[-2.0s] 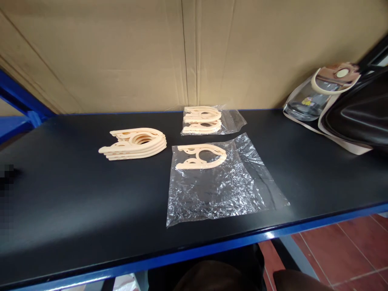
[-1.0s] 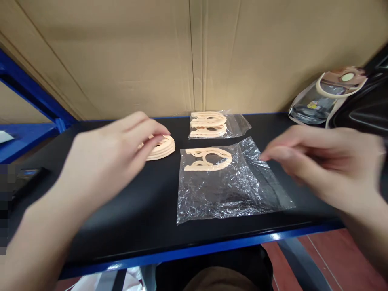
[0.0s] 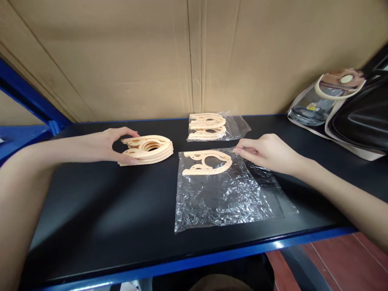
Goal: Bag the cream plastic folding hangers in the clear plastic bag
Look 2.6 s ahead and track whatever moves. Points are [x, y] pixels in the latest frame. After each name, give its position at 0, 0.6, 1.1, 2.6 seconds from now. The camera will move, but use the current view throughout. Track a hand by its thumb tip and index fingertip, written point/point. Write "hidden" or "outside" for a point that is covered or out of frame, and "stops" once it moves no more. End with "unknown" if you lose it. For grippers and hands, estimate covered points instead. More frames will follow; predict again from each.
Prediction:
cream folding hanger: [147, 145] [168, 128] [213, 153] [253, 153]
left hand: [139, 155]/[138, 136] [171, 148]/[158, 118] [208, 173]/[197, 143] [212, 189]/[213, 146]
right hand: [236, 150]/[241, 154] [237, 145]/[231, 142] [241, 148]/[233, 138] [258, 172]/[238, 134]

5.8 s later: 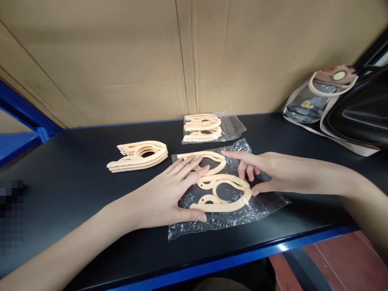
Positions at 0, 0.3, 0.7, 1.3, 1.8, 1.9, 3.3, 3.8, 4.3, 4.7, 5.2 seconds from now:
cream folding hanger: [221, 194] [211, 196] [207, 196] [204, 197] stops
cream folding hanger: [139, 152] [139, 152] [139, 152] [139, 152] [139, 152] [140, 152] [216, 186] [266, 154] [261, 169] [259, 177] [255, 163]
left hand: [208, 221]/[208, 167] [209, 220]/[208, 167] [209, 222]/[208, 167] [190, 175]/[190, 141] [138, 162]/[132, 136] [138, 161]/[132, 138] [221, 207]/[208, 169] [198, 173]/[197, 153] [199, 177]/[200, 160] stops
right hand: [250, 190]/[222, 151] [238, 192]/[217, 152] [233, 193]/[216, 151] [240, 167]/[225, 143] [238, 164]/[228, 140] [238, 165]/[228, 141] [221, 213]/[210, 164] [267, 165]/[258, 146] [263, 180]/[252, 157] [269, 187]/[246, 164] [256, 178]/[243, 155]

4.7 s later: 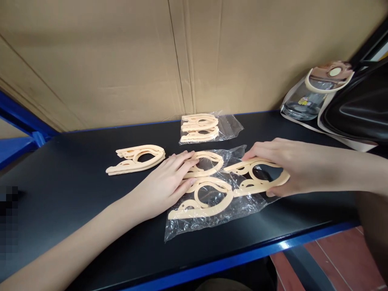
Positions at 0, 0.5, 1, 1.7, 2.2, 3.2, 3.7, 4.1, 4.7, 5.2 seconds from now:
cream folding hanger: [258, 176] [253, 162] [246, 165] [236, 169] [227, 169] [203, 175] [201, 178] [203, 178] [202, 175] [202, 174]
clear plastic bag: [218, 194] [217, 187] [217, 191] [223, 197] [228, 202] [227, 204] [227, 204] [228, 206] [226, 203] [225, 201]
left hand: [194, 178]/[198, 160] [196, 178]/[197, 160] [196, 179]/[199, 163] [199, 182]/[200, 158] [202, 188]/[200, 156] [178, 169]/[187, 163] [185, 168]/[190, 165] [196, 196]/[198, 163] [195, 191]/[200, 160] [189, 190]/[194, 162]
right hand: [268, 186]/[244, 163] [254, 177]/[241, 154] unknown

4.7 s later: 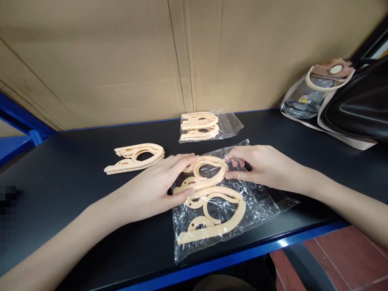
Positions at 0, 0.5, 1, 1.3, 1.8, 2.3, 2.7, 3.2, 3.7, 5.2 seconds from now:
cream folding hanger: [136, 156] [136, 156] [136, 156] [136, 156] [138, 154] [140, 151] [191, 154] [213, 181] [267, 135] [244, 192]
left hand: [195, 189]/[200, 158] [188, 188]/[194, 160] [192, 189]/[195, 161] [189, 185]/[193, 156] [137, 163]/[133, 142] [141, 158]/[135, 137] [187, 170]/[180, 140] [212, 197]/[210, 160] [192, 181]/[204, 172] [200, 236]/[210, 170]
right hand: [225, 175]/[230, 167] [227, 174]/[229, 171] [229, 181]/[224, 180] [228, 182]/[223, 179] [232, 163]/[227, 155] [236, 152]/[232, 145] [224, 178]/[214, 150] [219, 203]/[206, 164] [263, 153]/[252, 111] [254, 209]/[217, 163]

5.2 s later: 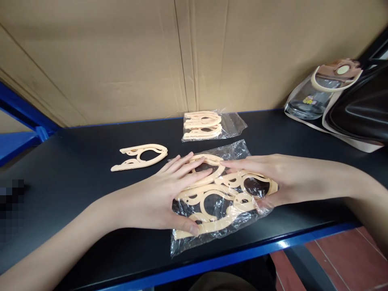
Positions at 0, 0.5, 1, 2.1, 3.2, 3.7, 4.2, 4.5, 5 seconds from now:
cream folding hanger: [247, 192] [244, 197] [224, 206] [210, 211] [207, 215] stops
cream folding hanger: [140, 157] [140, 157] [140, 157] [140, 157] [140, 157] [142, 156] [153, 146] [158, 134] [216, 169]
left hand: [203, 234]/[213, 169] [192, 244]/[209, 170] [191, 240]/[209, 170] [176, 238]/[208, 172] [167, 194]/[178, 141] [137, 165]/[139, 138] [151, 155]/[143, 143] [156, 145]/[146, 128] [207, 187]/[209, 152]
right hand: [257, 209]/[220, 162] [269, 202]/[229, 166] [253, 202]/[220, 172] [245, 208]/[212, 176] [244, 198]/[217, 170] [238, 165]/[225, 146] [240, 166]/[224, 147] [238, 162]/[229, 140] [229, 198]/[216, 170]

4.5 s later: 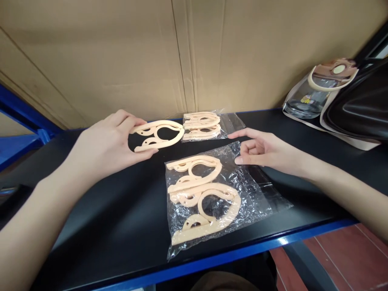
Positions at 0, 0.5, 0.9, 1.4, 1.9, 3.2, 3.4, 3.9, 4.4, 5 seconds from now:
cream folding hanger: [158, 135] [214, 169] [221, 174] [269, 157] [258, 170] [217, 176] [214, 176] [206, 179] [207, 178] [202, 181]
left hand: [156, 146]/[146, 129] [206, 186]/[207, 152] [212, 191]/[219, 149] [205, 201]/[209, 160] [208, 207]/[208, 159] [209, 206]/[207, 157] [210, 206]/[207, 157] [210, 196]/[209, 159] [204, 184]/[212, 162] [213, 202]/[213, 161]
right hand: [236, 161]/[228, 140] [227, 197]/[214, 169] [231, 185]/[215, 165] [274, 169]/[252, 128] [272, 184]/[239, 144] [240, 186]/[219, 137] [238, 185]/[217, 139] [229, 185]/[212, 147] [234, 180]/[214, 151] [224, 180]/[209, 155]

